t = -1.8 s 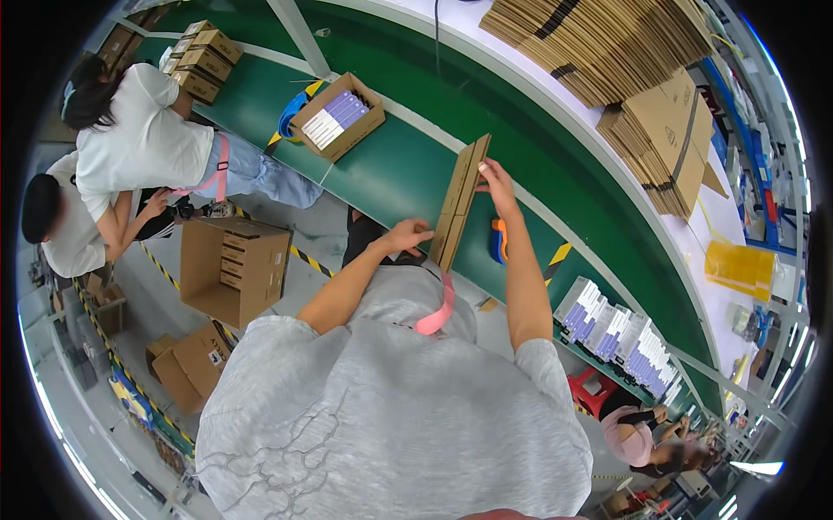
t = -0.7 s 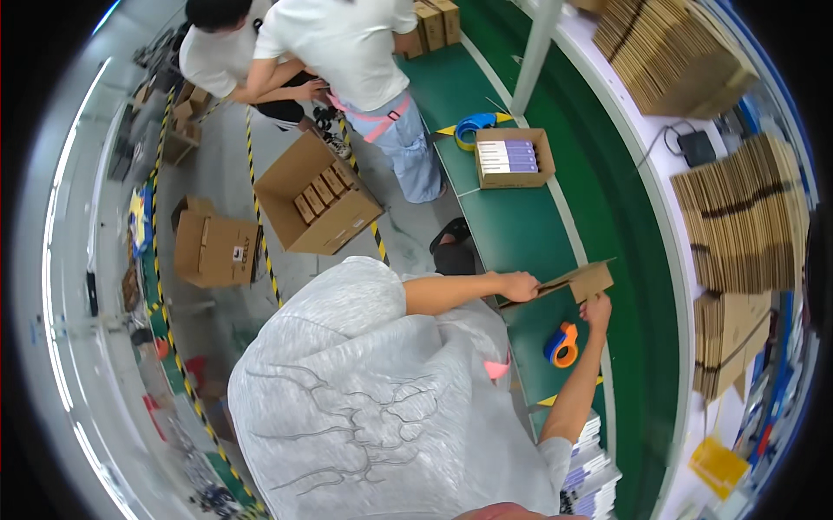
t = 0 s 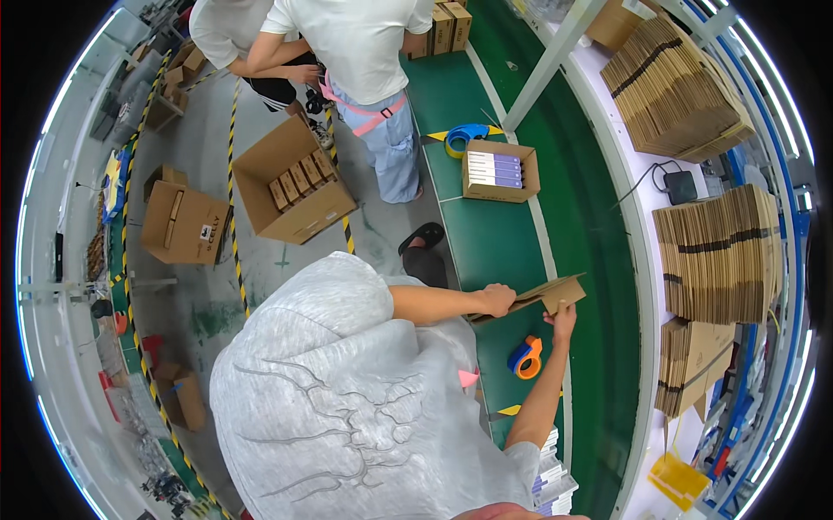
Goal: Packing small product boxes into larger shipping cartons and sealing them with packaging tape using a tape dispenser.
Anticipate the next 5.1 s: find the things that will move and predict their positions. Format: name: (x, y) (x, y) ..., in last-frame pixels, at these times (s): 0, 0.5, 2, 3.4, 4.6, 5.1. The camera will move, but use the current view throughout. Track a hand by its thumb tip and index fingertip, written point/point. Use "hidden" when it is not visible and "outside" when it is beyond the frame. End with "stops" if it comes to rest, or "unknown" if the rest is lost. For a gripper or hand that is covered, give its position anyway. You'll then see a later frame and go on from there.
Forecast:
brown cardboard carton: (540, 296) (528, 291) (524, 318) (540, 328) (548, 330) (548, 330)
orange and blue tape dispenser: (526, 357) (526, 357) (526, 357) (492, 344) (501, 338) (497, 345)
left hand: (503, 310)/(504, 306) (500, 246)/(492, 248) (505, 284)/(500, 276) (508, 308)/(508, 298) (499, 313)/(500, 314) (503, 316)/(501, 317)
right hand: (565, 297)/(559, 297) (538, 327)/(540, 334) (517, 330)/(534, 323) (485, 349)/(484, 347) (500, 339)/(494, 348) (499, 343)/(490, 347)

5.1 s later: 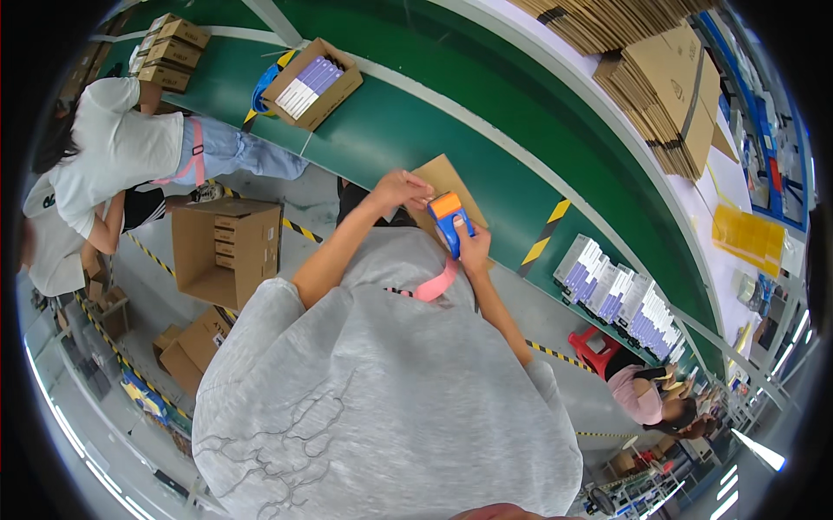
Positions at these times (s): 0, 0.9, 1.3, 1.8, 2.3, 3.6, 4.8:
brown cardboard carton: (445, 198) (445, 198) (445, 198) (445, 198) (445, 198) (473, 208) (468, 210)
orange and blue tape dispenser: (450, 221) (452, 204) (460, 193) (455, 201) (457, 200) (453, 212) (478, 266)
left hand: (430, 193)/(432, 193) (437, 155)/(437, 155) (440, 147)/(441, 147) (431, 139)/(429, 138) (438, 145)/(435, 138) (462, 165)/(468, 157) (455, 160)/(461, 160)
right hand: (451, 218)/(451, 225) (452, 203)/(462, 210) (462, 190)/(466, 208) (459, 196)/(460, 214) (462, 192)/(460, 213) (455, 208)/(457, 227) (465, 264)/(467, 275)

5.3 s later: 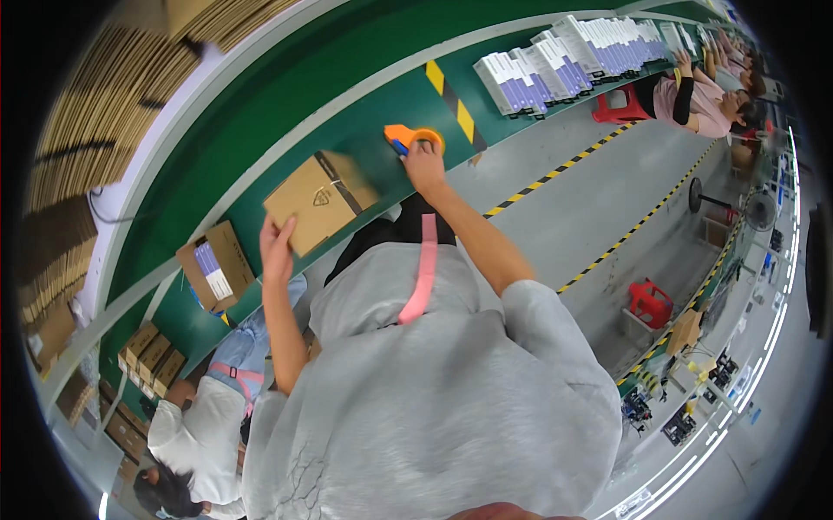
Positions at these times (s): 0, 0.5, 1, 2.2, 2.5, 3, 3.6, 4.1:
brown cardboard carton: (319, 201) (323, 208) (338, 209) (363, 185) (367, 183) (351, 187) stops
orange and blue tape dispenser: (414, 142) (407, 119) stops
bunch of white and purple product boxes: hidden hidden (579, 41) (588, 39) (541, 35) (331, 198) (337, 188) (348, 183)
left hand: (296, 216)/(292, 205) (358, 208)/(347, 207) (352, 202)/(348, 208) (392, 163)/(380, 172) (333, 211)/(312, 212) (314, 214)/(310, 207) (322, 211)/(316, 202) (316, 216)/(317, 220)
right hand: (406, 159)/(415, 150) (608, 85)/(617, 95) (609, 67)/(615, 74) (572, 51)/(590, 25) (545, 70)/(561, 20) (363, 215)/(318, 176) (344, 223)/(329, 220) (343, 224)/(344, 219)

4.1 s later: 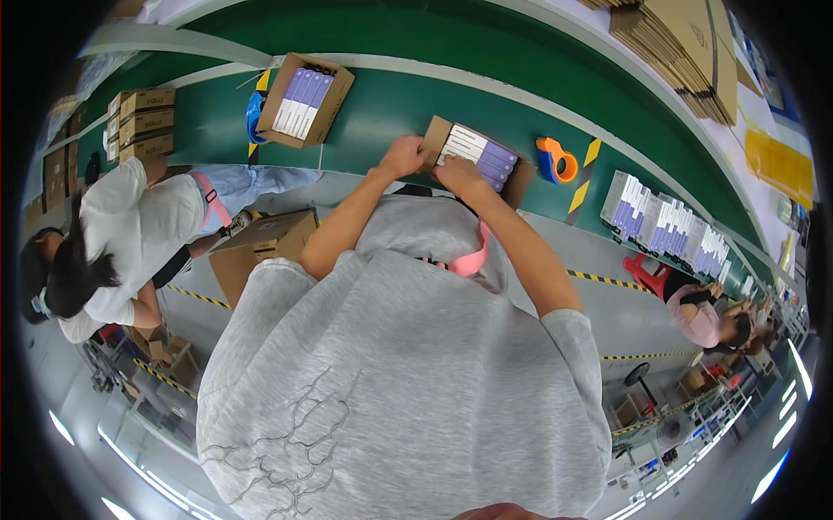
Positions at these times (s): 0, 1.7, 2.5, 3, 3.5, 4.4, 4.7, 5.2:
brown cardboard carton: (478, 161) (296, 109) stops
brown cardboard carton: hidden (746, 112) (472, 150) (468, 144) (465, 129) (472, 174) (474, 176) (480, 182)
orange and blue tape dispenser: (556, 161) (556, 161) (556, 161) (556, 161) (556, 161) (556, 161) (556, 161) (522, 149)
bunch of white and purple product boxes: (478, 156) (291, 112) stops
left hand: (426, 150)/(421, 153) (344, 143)/(352, 149) (476, 175)/(460, 152) (462, 199)/(453, 184) (417, 141)/(411, 148) (460, 176)/(440, 155) (461, 180)/(442, 147) (465, 166)/(448, 142)
right hand: (437, 176)/(439, 173) (759, 203)/(769, 190) (478, 158)/(477, 144) (478, 104)/(479, 100) (514, 122)/(511, 104) (490, 178)/(488, 162) (483, 196)/(490, 160) (511, 156)/(518, 157)

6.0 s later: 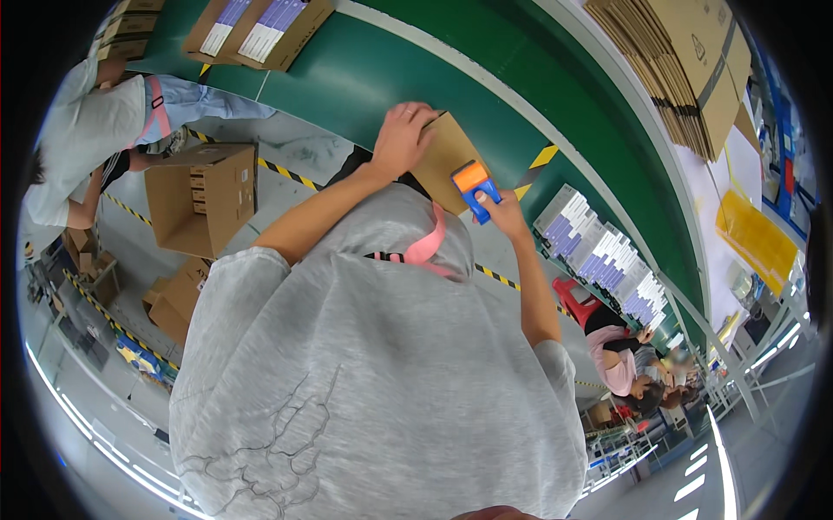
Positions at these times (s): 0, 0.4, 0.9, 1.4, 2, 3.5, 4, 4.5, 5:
brown cardboard carton: (446, 160) (441, 160) (441, 160) (441, 160) (441, 161) (508, 204) (507, 205) (486, 196) (485, 181)
orange and blue tape dispenser: (476, 188) (473, 193) (466, 186) (461, 182) (451, 178) (548, 277) (529, 268) (526, 253) (505, 226)
left hand: (440, 139)/(428, 108) (459, 167)/(458, 170) (444, 158)/(446, 156) (413, 117)/(410, 116) (420, 126)/(419, 124) (500, 155)/(503, 142) (499, 154)/(502, 143) (469, 141)/(470, 145) (463, 130)/(455, 131)
right hand: (475, 192)/(475, 202) (474, 200)/(474, 206) (467, 187)/(472, 203) (459, 179)/(467, 198) (451, 172)/(463, 192) (537, 270)/(539, 287) (516, 257)/(526, 270) (503, 231)/(504, 247) (489, 217)/(489, 224)

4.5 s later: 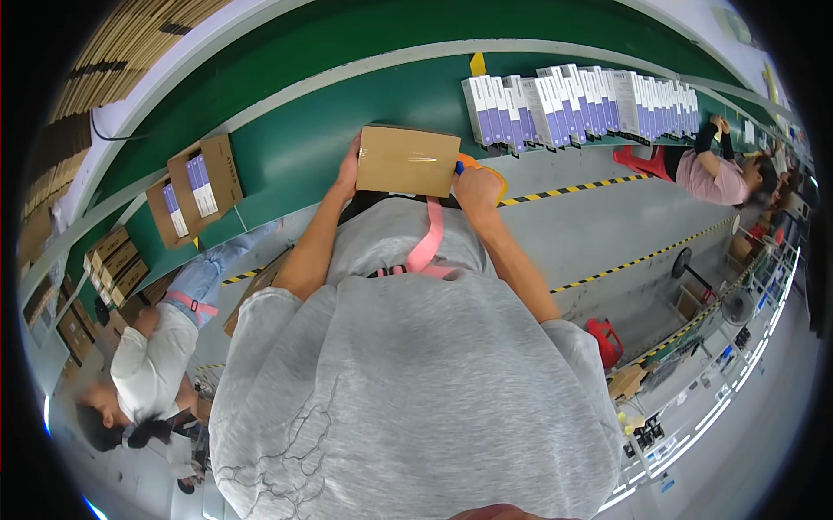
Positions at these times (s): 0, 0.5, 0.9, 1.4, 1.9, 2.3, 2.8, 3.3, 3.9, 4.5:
brown cardboard carton: (407, 161) (389, 154) (275, 170) (294, 178) (297, 181) (302, 178) (315, 177) (310, 179) (316, 173) (333, 164)
orange and blue tape dispenser: (479, 175) (450, 168) (398, 114) stops
bunch of white and purple product boxes: hidden hidden (557, 102) (557, 102) (557, 102) (552, 92) (544, 92) (551, 91) (229, 227) (273, 222)
left hand: (356, 138)/(370, 136) (338, 139)/(347, 139) (311, 174)/(300, 177) (334, 187)/(323, 188) (333, 187)/(323, 190) (347, 174)/(335, 179) (323, 181)/(323, 177) (283, 190)/(270, 187) (294, 171)/(290, 162) (315, 180)/(312, 160)
right hand: (454, 173)/(470, 184) (440, 170)/(449, 174) (494, 140)/(515, 135) (534, 142)/(539, 146) (585, 126)/(581, 123) (532, 100)/(573, 84) (540, 102)/(572, 76) (550, 96)/(584, 70) (327, 188)/(295, 131) (348, 187)/(319, 156)

